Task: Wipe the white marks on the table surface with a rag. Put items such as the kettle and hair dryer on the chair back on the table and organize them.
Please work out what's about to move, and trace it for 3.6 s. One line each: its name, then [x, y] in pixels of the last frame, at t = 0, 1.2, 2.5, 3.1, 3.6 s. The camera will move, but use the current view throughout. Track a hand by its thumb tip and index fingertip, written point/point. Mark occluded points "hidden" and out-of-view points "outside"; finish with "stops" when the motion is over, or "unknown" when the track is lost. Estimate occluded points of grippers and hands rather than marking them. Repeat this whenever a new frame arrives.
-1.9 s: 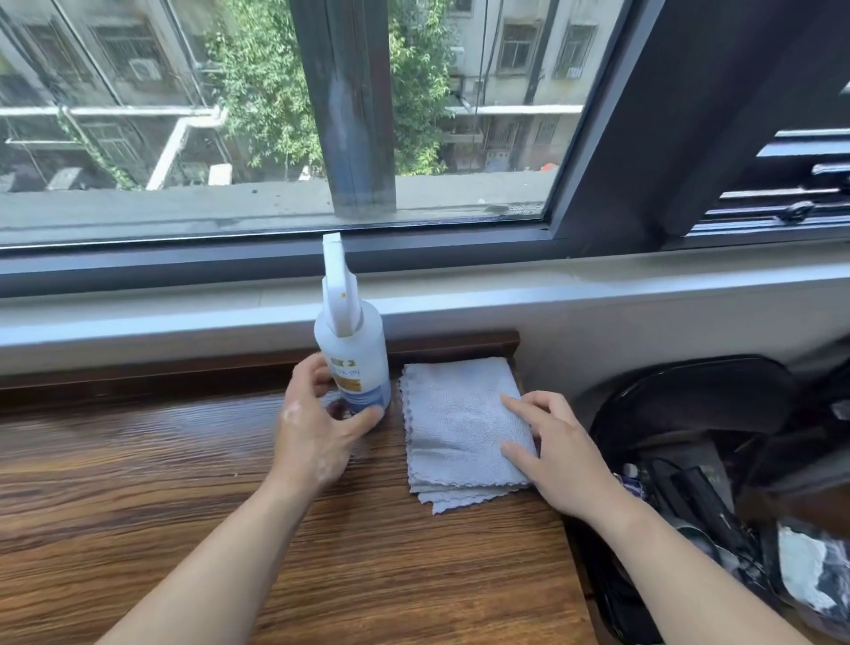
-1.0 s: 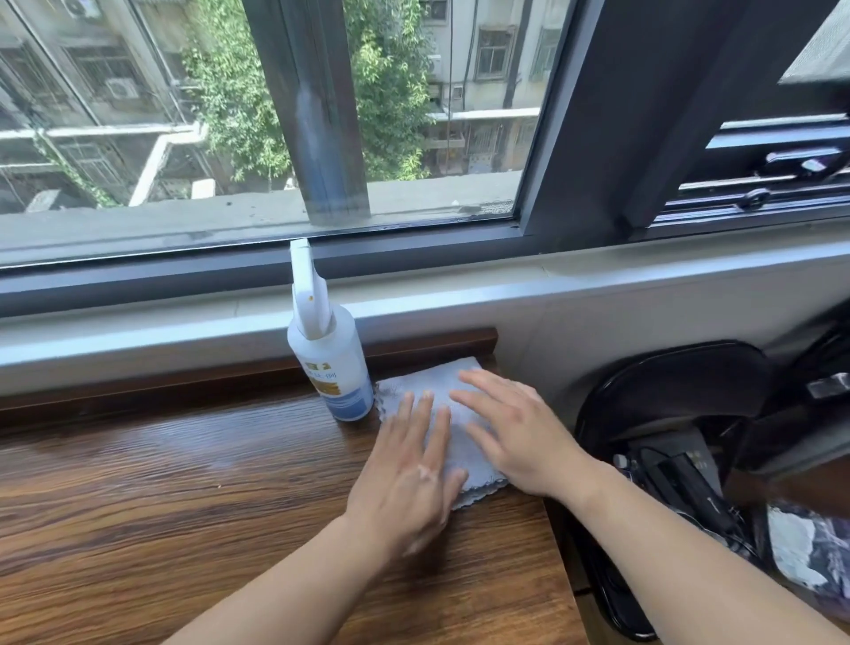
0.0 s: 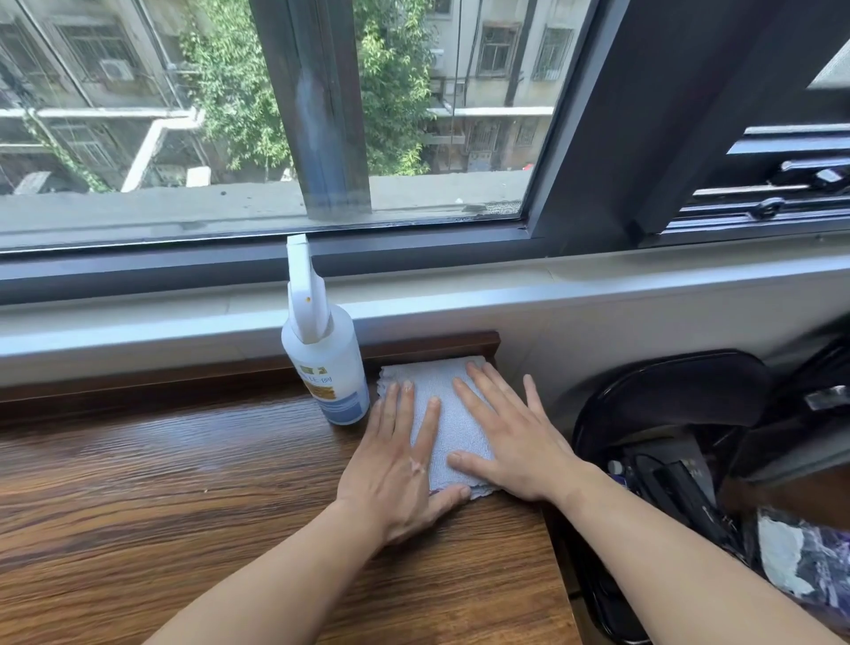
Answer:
grey drawstring pouch: [677, 452] [677, 452] [677, 452] [677, 452] [682, 469]
left hand: [471, 482]/[436, 394] outside/[471, 541] [700, 639]/[622, 586] [663, 606]/[598, 569] [656, 595]/[599, 562]
right hand: [450, 454]/[457, 375] outside/[661, 566] [811, 621]/[775, 564] [761, 590]/[745, 549] [750, 588]/[728, 530]

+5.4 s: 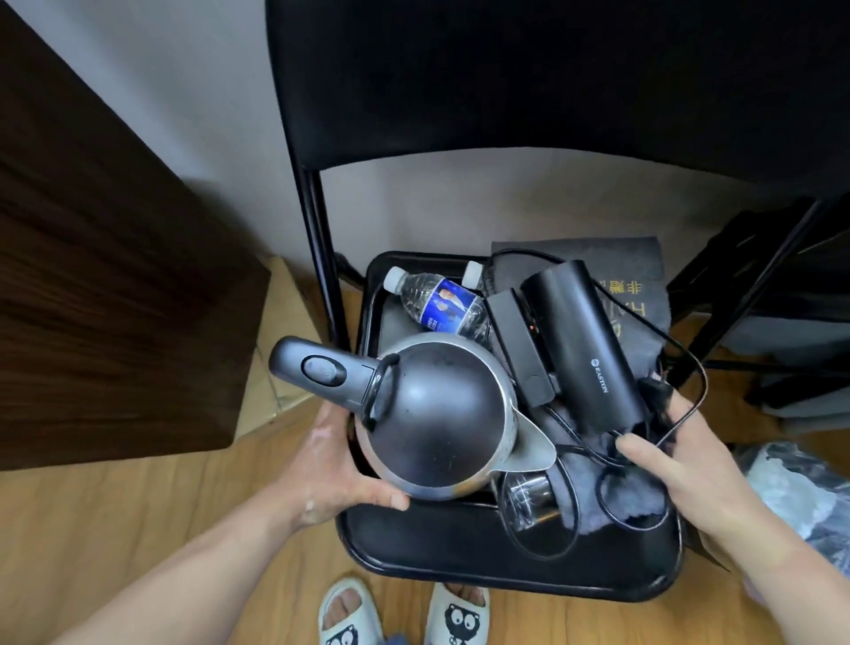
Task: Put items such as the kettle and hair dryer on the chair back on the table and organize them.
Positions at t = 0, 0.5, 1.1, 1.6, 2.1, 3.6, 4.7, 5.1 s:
black tray: [505, 406] [512, 419] [625, 451] hidden hidden hidden hidden hidden
steel electric kettle: [434, 415] [434, 414] [467, 408] hidden hidden hidden hidden hidden
black hair dryer: [575, 348] [580, 345] outside hidden hidden hidden hidden hidden
grey drawstring pouch: [622, 313] [630, 305] outside hidden hidden hidden hidden hidden
water bottle with blue label: [445, 306] [444, 301] [487, 221] hidden hidden hidden hidden hidden
water bottle with blue label: [478, 282] [476, 274] [558, 173] hidden hidden hidden hidden hidden
clear drinking glass: [529, 501] [536, 504] [689, 641] hidden hidden hidden hidden hidden
left hand: [407, 514]/[382, 410] [408, 520]/[395, 393] [404, 598]/[366, 362] unknown
right hand: [617, 438]/[621, 376] [598, 463]/[631, 378] [841, 603]/outside unknown

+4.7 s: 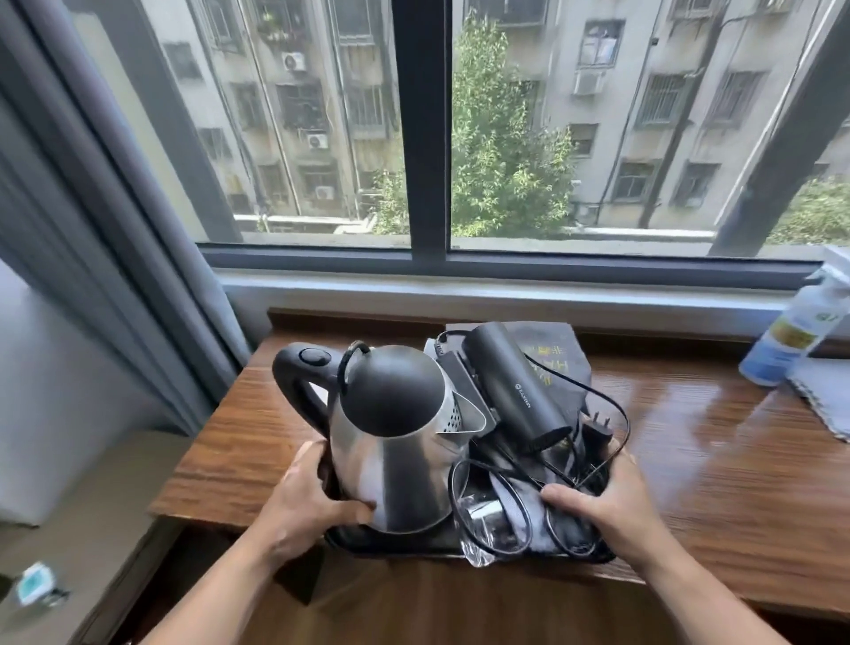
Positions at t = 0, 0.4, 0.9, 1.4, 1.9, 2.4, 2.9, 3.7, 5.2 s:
black tray: [465, 485] [392, 482] [336, 464] [333, 448] stops
steel electric kettle: [394, 436] [319, 435] [275, 416] [268, 399] stops
black hair dryer: [509, 386] [395, 388] [327, 363] [311, 346] [294, 328] [294, 328] [356, 354] [396, 369] [619, 403]
grey drawstring pouch: [554, 370] [468, 378] [411, 376] [400, 365] [393, 363] [393, 363] [393, 363] [418, 368] [652, 407]
clear drinking glass: [487, 527] [387, 516] [323, 482] [311, 464] [323, 458] stops
left hand: [376, 523]/[356, 446] [279, 513]/[279, 452] [230, 473]/[248, 424] [220, 444]/[241, 413] [172, 425]/[167, 382] [362, 358]/[349, 297] [399, 365]/[361, 320] [416, 392]/[380, 331] [654, 426]/[620, 377]
right hand: [539, 492]/[563, 437] [437, 486]/[471, 440] [362, 457]/[405, 418] [360, 438]/[398, 408] [392, 424]/[446, 401] [396, 407]/[430, 358] [401, 426]/[418, 363] [417, 426]/[420, 371] [681, 446]/[686, 407]

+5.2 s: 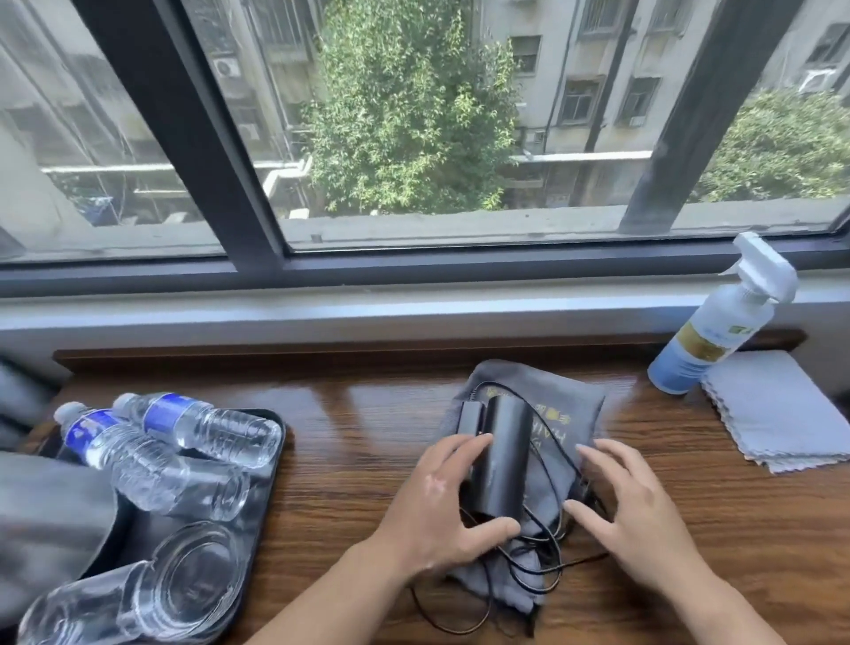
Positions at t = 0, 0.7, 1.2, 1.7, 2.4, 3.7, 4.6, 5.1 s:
grey drawstring pouch: [538, 452] [460, 481] stops
water bottle with blue label: [126, 459] [126, 459] [126, 459] [126, 459] [126, 459] [131, 438] [158, 418] [178, 406]
water bottle with blue label: [202, 427] [202, 427] [202, 427] [202, 427] [202, 427] [255, 407] [297, 421] [296, 427]
left hand: [517, 522]/[490, 433] outside/[49, 567] outside outside [21, 417]/[94, 363] [54, 416]/[65, 383] [92, 440]/[124, 391] [102, 435]/[163, 373]
right hand: [567, 507]/[576, 450] [132, 605]/[191, 511] [108, 579]/[183, 488] [158, 463]/[198, 395] [160, 435]/[198, 376] [187, 434]/[212, 383] [199, 441]/[245, 396] [187, 452]/[215, 405]

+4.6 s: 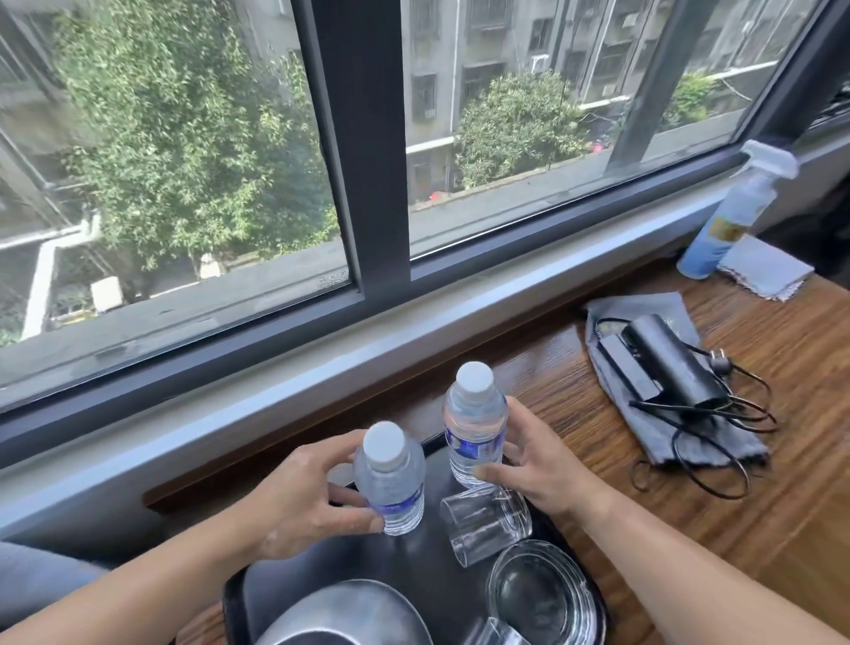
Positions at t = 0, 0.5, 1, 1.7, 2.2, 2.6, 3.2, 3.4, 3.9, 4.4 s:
water bottle with blue label: [390, 479] [403, 456] [411, 446] [412, 445] [417, 440] [416, 438] [413, 437] [410, 436] [418, 443] [422, 441]
water bottle with blue label: [475, 426] [490, 429] [483, 420] [484, 416] [477, 413] [474, 413] [472, 411] stops
left hand: [386, 522]/[401, 449] [416, 503]/[407, 418] [410, 483]/[418, 410] [432, 485]/[416, 411] [432, 493]/[425, 428] [432, 500]/[428, 444] [438, 501]/[427, 449] [427, 500]/[425, 453] [439, 505]/[442, 462] [452, 512]/[451, 456]

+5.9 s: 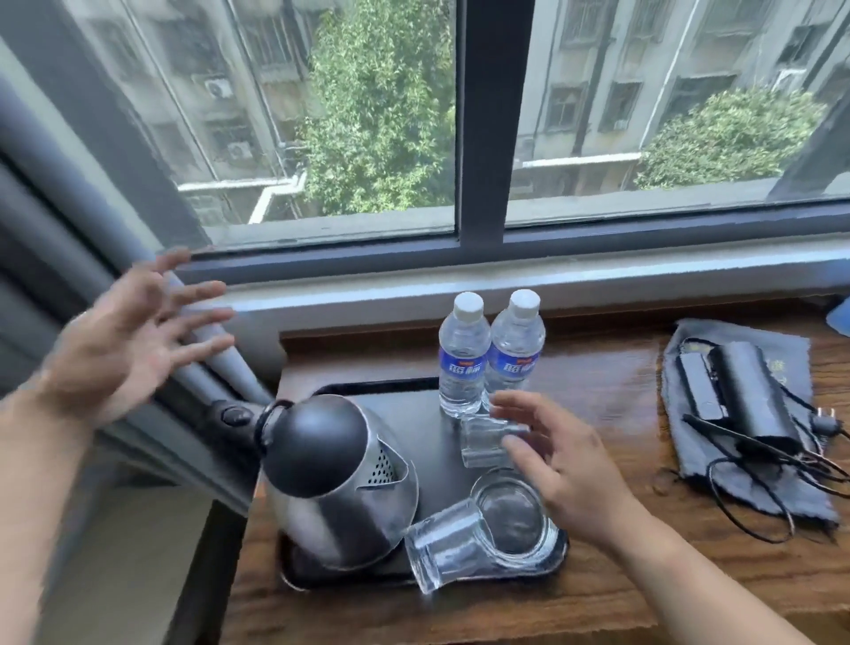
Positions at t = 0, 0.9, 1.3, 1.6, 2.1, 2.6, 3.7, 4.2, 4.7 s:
steel electric kettle: [336, 476] [339, 466] [340, 453] [341, 454] [340, 454] [334, 459] [348, 457] stops
clear drinking glass: [452, 545] [452, 545] [452, 545] [452, 545] [452, 545] [452, 545] [452, 545] [454, 551] [470, 456]
clear drinking glass: [491, 440] [491, 440] [491, 440] [491, 440] [491, 440] [491, 440] [498, 440] [498, 440] [523, 432]
left hand: [161, 278]/[190, 263] [360, 552]/[269, 466] [319, 545]/[283, 432] [335, 553]/[280, 452] [337, 549]/[284, 424] [337, 549]/[282, 428] [445, 588]/[419, 513] [466, 588]/[443, 526] [495, 484]/[446, 437]
right hand: [504, 440]/[493, 400] [419, 503]/[382, 424] [396, 518]/[396, 425] [378, 513]/[395, 426] [382, 523]/[394, 436] [379, 523]/[388, 441] [519, 465]/[519, 408] [515, 468]/[513, 413] [530, 454]/[529, 394]

